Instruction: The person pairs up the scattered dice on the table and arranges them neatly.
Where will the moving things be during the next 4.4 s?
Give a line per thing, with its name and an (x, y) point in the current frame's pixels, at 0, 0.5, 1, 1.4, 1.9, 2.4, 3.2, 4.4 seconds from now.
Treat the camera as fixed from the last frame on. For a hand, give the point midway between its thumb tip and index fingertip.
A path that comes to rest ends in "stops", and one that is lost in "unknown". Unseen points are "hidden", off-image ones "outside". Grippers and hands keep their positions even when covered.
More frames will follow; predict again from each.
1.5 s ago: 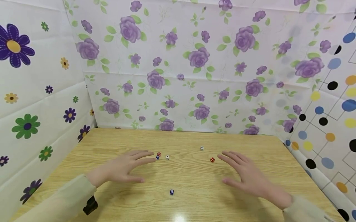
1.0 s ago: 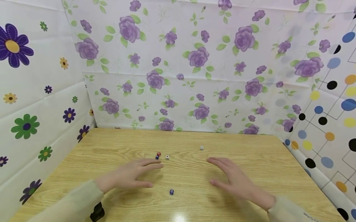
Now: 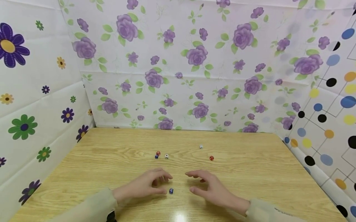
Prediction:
blue die: (171, 191) (171, 191) (172, 191) (176, 192) (182, 193) (185, 193) (189, 194) (189, 194)
left hand: (168, 182) (169, 187) (170, 189) (175, 190) (179, 191) (182, 191) (186, 192) (186, 192)
right hand: (186, 178) (184, 182) (184, 184) (185, 185) (185, 187) (185, 190) (188, 191) (187, 193)

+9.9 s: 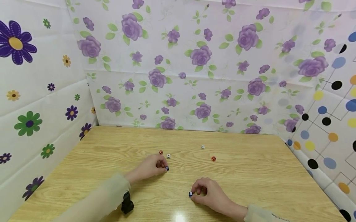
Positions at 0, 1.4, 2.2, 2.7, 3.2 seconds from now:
blue die: (167, 168) (183, 189) (186, 193) stops
left hand: (165, 168) (180, 188) (184, 191) stops

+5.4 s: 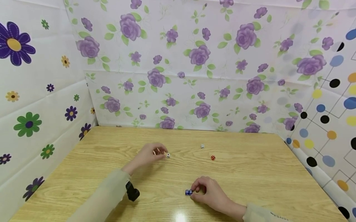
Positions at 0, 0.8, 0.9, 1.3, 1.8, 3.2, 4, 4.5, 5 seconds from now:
white die: (168, 155) (168, 155) (168, 155) (168, 156) (169, 159) (183, 177) (186, 180) stops
left hand: (165, 154) (166, 154) (167, 154) (167, 155) (168, 158) (180, 176) (183, 180) stops

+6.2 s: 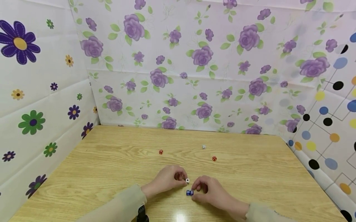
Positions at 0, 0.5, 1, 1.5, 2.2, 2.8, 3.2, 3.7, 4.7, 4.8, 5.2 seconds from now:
white die: (204, 147) (204, 147) (204, 147) (204, 147) (204, 147) (204, 147) (201, 152) (196, 169) (192, 181) stops
right hand: (190, 191) (199, 154) (203, 141) (201, 144) (201, 147) (201, 147) (199, 152) (194, 168) (190, 180) stops

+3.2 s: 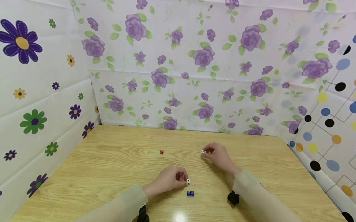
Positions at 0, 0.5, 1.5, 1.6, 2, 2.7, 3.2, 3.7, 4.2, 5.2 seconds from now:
white die: (202, 152) (197, 169) (193, 181) stops
right hand: (200, 152) (195, 168) (190, 181) stops

